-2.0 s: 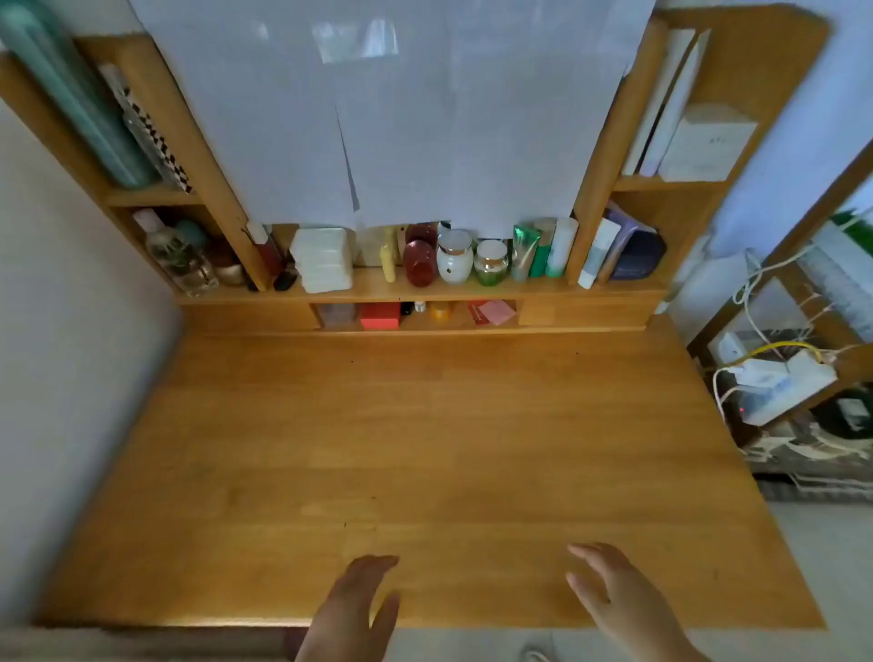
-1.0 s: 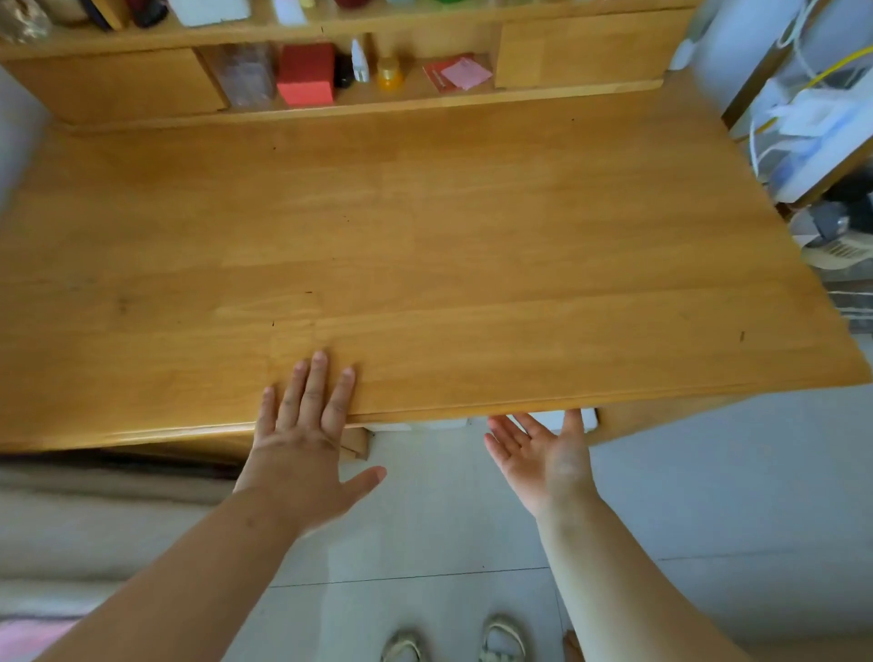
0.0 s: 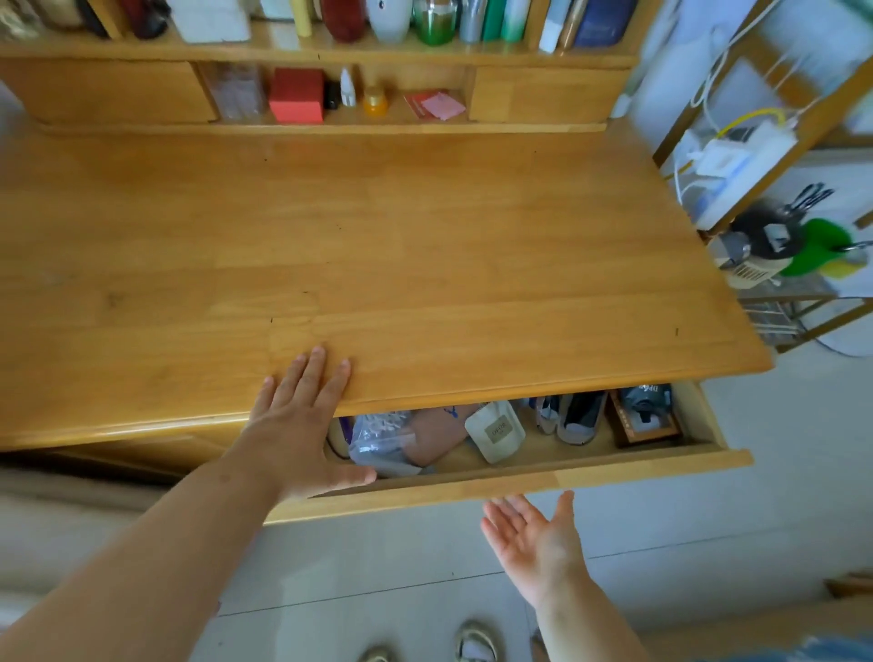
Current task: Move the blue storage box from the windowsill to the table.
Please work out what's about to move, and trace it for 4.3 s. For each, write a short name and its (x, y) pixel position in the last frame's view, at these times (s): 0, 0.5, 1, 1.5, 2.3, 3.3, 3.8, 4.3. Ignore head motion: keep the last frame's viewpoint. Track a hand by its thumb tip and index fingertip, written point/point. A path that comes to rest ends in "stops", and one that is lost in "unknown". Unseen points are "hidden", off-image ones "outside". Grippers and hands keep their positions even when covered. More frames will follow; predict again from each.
wooden drawer: (511, 457) (476, 518) stops
left hand: (380, 463)/(340, 346) outside unknown
right hand: (553, 484)/(500, 494) (409, 611)/(391, 619) unknown

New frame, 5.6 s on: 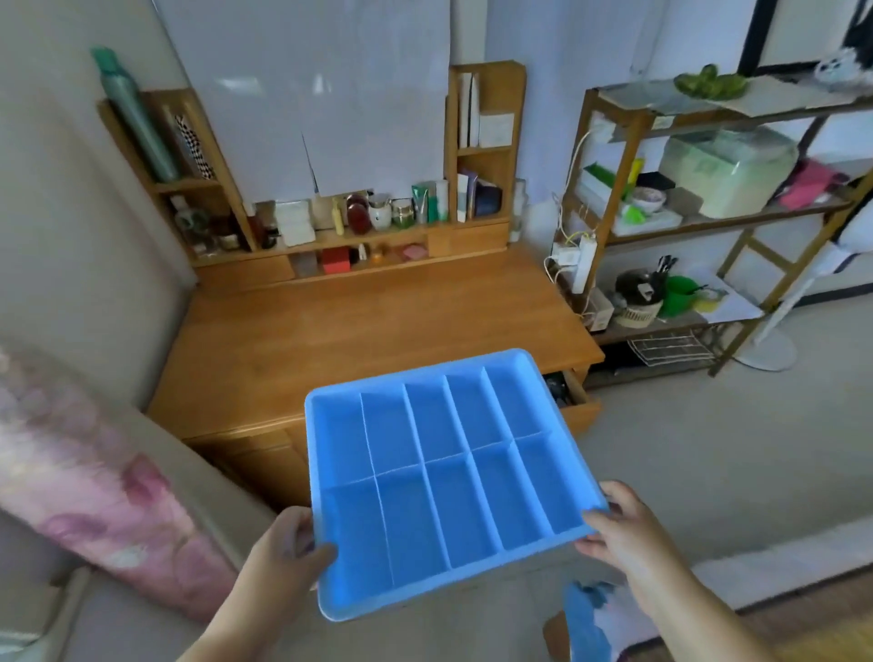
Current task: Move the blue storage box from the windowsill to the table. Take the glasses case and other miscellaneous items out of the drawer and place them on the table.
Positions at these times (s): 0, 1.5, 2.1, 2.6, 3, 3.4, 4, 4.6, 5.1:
wooden drawer: (573, 403) (573, 403) (456, 382) (483, 380) (481, 411) (493, 424) (486, 435) (475, 450) (475, 450)
blue divided storage box: (447, 475) (489, 290) stops
left hand: (331, 555)/(330, 535) (424, 354)/(427, 352) (425, 438)/(432, 442) (483, 430)/(467, 418) (498, 485)/(489, 461) (491, 490)/(489, 468) (489, 480)/(482, 460) (528, 444)/(522, 434) (523, 441)/(514, 437)
right hand: (584, 512)/(580, 495) (574, 317)/(575, 322) (583, 395)/(588, 397) (578, 402)/(562, 401) (586, 425)/(567, 431) (593, 447)/(564, 438) (597, 458)/(573, 449) (565, 420)/(559, 419) (539, 419)/(527, 413)

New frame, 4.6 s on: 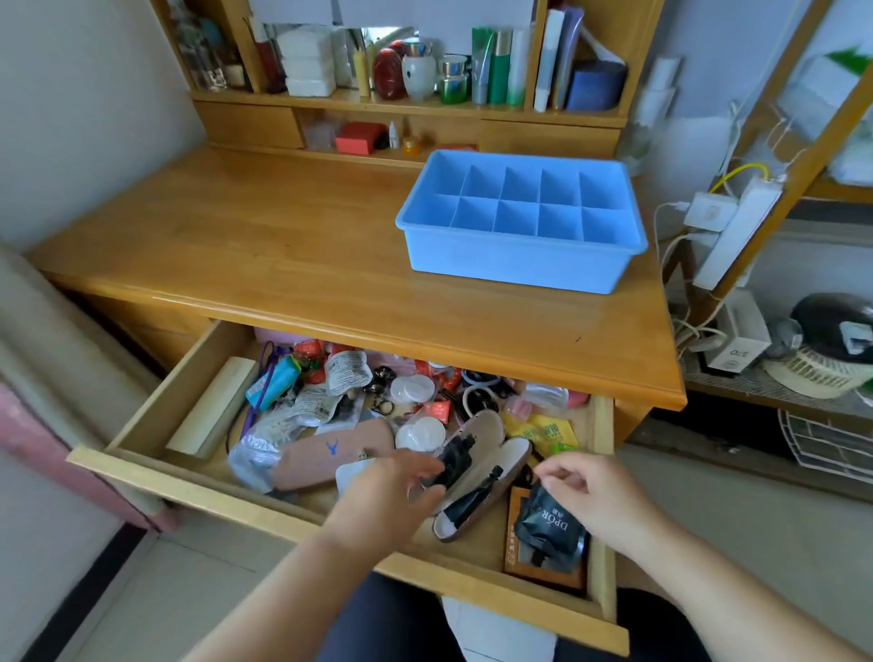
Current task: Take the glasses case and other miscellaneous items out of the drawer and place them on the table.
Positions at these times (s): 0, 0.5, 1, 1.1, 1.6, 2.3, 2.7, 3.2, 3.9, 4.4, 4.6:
open patterned glasses case: (473, 471) (476, 472) (493, 412) (494, 400) (433, 349) (327, 246) stops
dusty pink glasses case with deer logo: (331, 453) (331, 453) (331, 453) (331, 453) (331, 453) (331, 453) (346, 452) (297, 373) (265, 256) stops
cream glasses case: (213, 405) (213, 405) (213, 405) (213, 405) (213, 405) (213, 405) (213, 405) (213, 405) (213, 405) (234, 403) (221, 383)
dark DPOR spout pouch: (452, 460) (474, 455) (498, 450) (497, 469) stops
dark DPOR spout pouch: (472, 497) (472, 497) (451, 506) (443, 501) (448, 525) stops
left hand: (440, 487)/(446, 466) (453, 478)/(447, 462) (435, 488)/(439, 459) (454, 467)/(423, 407) (370, 372)/(387, 352) (307, 302)/(300, 279) (318, 469)/(319, 421) (262, 375)/(263, 351) (244, 261)/(208, 245) (235, 448)/(202, 416) (212, 389)/(188, 371)
right hand: (541, 480)/(527, 473) (507, 455)/(499, 436) (550, 388)/(532, 386) (558, 376)/(545, 370) (484, 312)/(475, 321) (482, 346)/(468, 332) (427, 518)/(403, 513) (436, 386)/(422, 366) (417, 369)/(429, 342) (424, 387)/(426, 338) (424, 447)/(424, 427)

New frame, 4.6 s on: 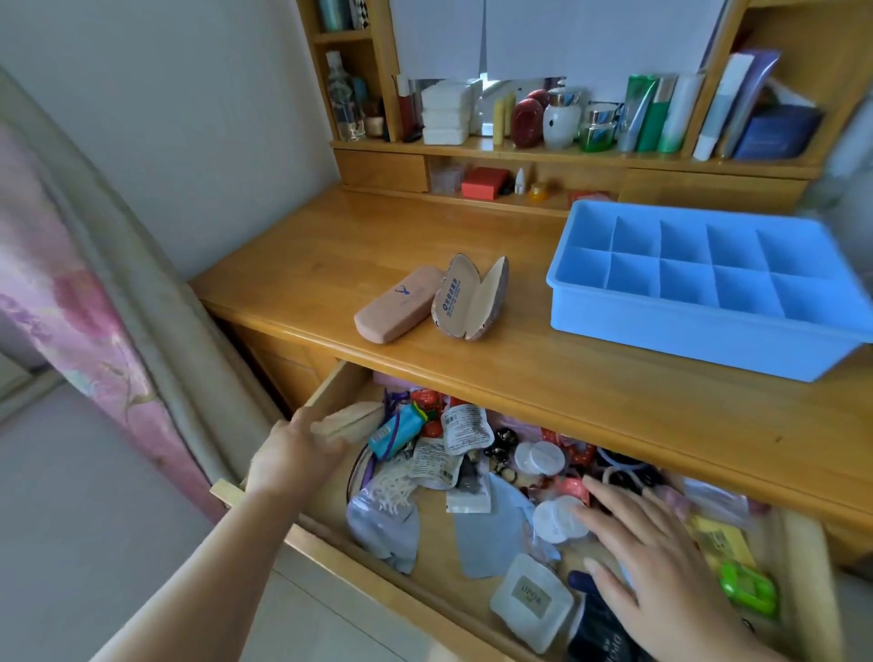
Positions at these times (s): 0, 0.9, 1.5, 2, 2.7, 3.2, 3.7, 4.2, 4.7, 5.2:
wooden drawer: (511, 525) (511, 525) (506, 533) (490, 558) (489, 544) stops
cream glasses case: (344, 424) (359, 290) (350, 300) stops
bright pink oval glasses case: hidden hidden (807, 605) (807, 605) (807, 605) (682, 501) (554, 523) (539, 525) (539, 556) (539, 556)
long white plastic packet: hidden hidden (744, 548) (744, 548) (705, 529) (702, 537) (622, 579) (603, 563) (594, 580) (594, 580)
pink cloth: hidden hidden hidden hidden (627, 468) (627, 468) (574, 498) (518, 530) (524, 581) (524, 581)
left hand: (343, 435)/(320, 413) (351, 313)/(313, 294) (401, 623)/(401, 564) outside/(379, 618) (389, 564)/(378, 565) (385, 565)/(375, 573) (385, 560)/(372, 568) (380, 562)/(369, 565) (331, 544)/(330, 540) (323, 551)/(325, 547)
right hand: (583, 550)/(574, 519) (568, 609)/(564, 575) outside outside (679, 542)/(682, 497) (686, 499)/(706, 496) (605, 574)/(571, 497) (575, 572)/(545, 497) (552, 426)/(587, 414) (481, 423)/(495, 399)

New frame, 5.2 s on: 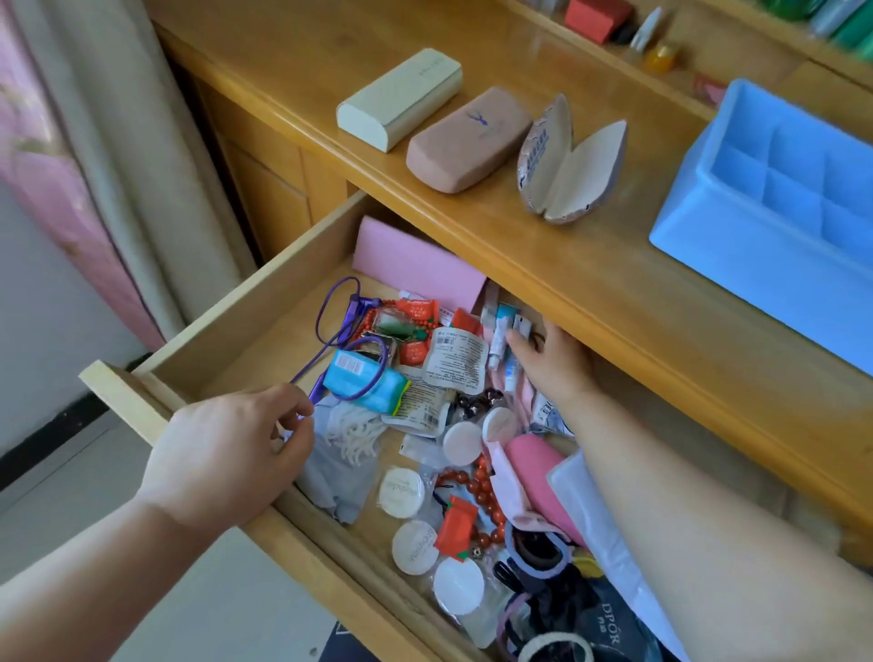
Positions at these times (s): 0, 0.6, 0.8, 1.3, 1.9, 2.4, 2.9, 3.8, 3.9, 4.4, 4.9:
lilac triangular glasses case: (417, 265) (417, 265) (403, 272) (375, 349) (393, 363) (487, 345) (512, 207) (448, 35) stops
bright pink oval glasses case: (546, 480) (546, 480) (546, 480) (546, 480) (546, 480) (546, 480) (546, 480) (546, 480) (557, 508) (596, 525) (570, 403)
long white plastic packet: (611, 539) (611, 539) (611, 539) (611, 539) (611, 539) (611, 539) (611, 539) (623, 531) (613, 525) (643, 578) (682, 571)
left hand: (298, 427)/(302, 424) (300, 436)/(297, 436) (299, 434)/(294, 437) (300, 421)/(286, 427) (359, 354)/(414, 314) (442, 369)/(468, 301) (434, 239)/(422, 204) (503, 422)/(522, 420) (542, 498)/(552, 468) (578, 547)/(580, 498) (527, 402)/(517, 390)
right hand: (509, 328)/(528, 306) (472, 327)/(473, 310) (423, 294)/(452, 271) (471, 362)/(454, 362) (517, 498)/(510, 507) (513, 415)/(576, 320) (577, 264)/(574, 254) (592, 502)/(581, 480) (592, 528)/(589, 476) (641, 582)/(633, 555) (690, 532)/(690, 551)

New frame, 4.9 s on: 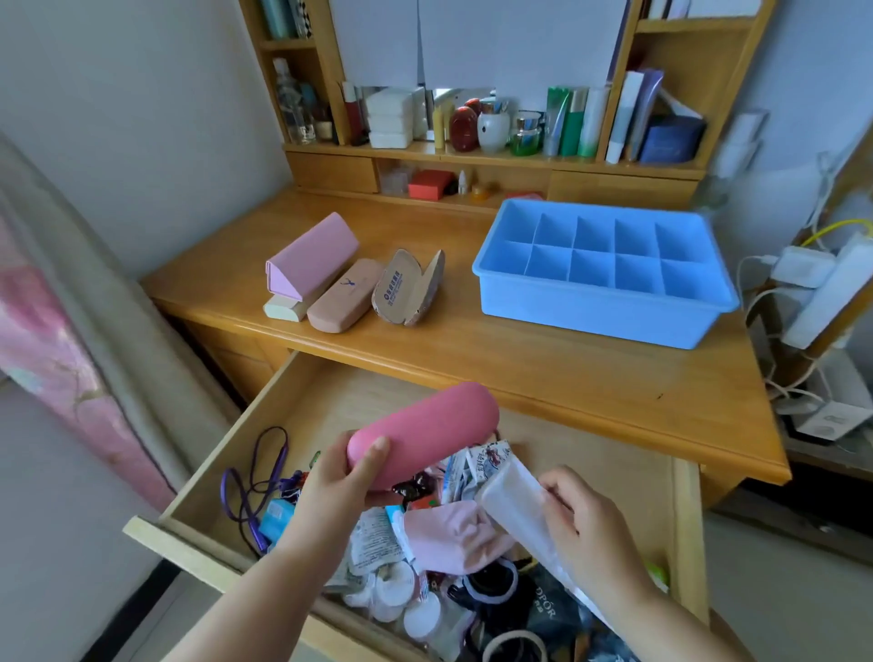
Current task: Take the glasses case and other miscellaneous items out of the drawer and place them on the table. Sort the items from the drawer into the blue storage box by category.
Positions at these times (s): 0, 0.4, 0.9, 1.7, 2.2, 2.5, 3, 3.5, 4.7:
bright pink oval glasses case: (423, 434) (301, 289) (345, 268) stops
long white plastic packet: (539, 525) (509, 490) (508, 492) (574, 503) (715, 275) (687, 278) stops
dark DPOR spout pouch: (548, 605) (548, 605) (548, 605) (548, 605) (548, 605) (548, 605) (548, 605) (562, 611) (581, 561)
pink cloth: (457, 535) (457, 535) (457, 535) (457, 535) (464, 535) (468, 535) (474, 535) (490, 531) (515, 490)
left hand: (383, 440)/(384, 437) (275, 306)/(281, 307) (316, 300)/(309, 280) (534, 502)/(577, 484) unknown
right hand: (542, 496)/(537, 508) (519, 496)/(504, 480) (510, 488)/(497, 466) (574, 480)/(547, 465) (721, 251)/(724, 236) (691, 255)/(694, 256) (605, 351)/(611, 363) (542, 631)/(536, 576) (476, 561)/(425, 525)

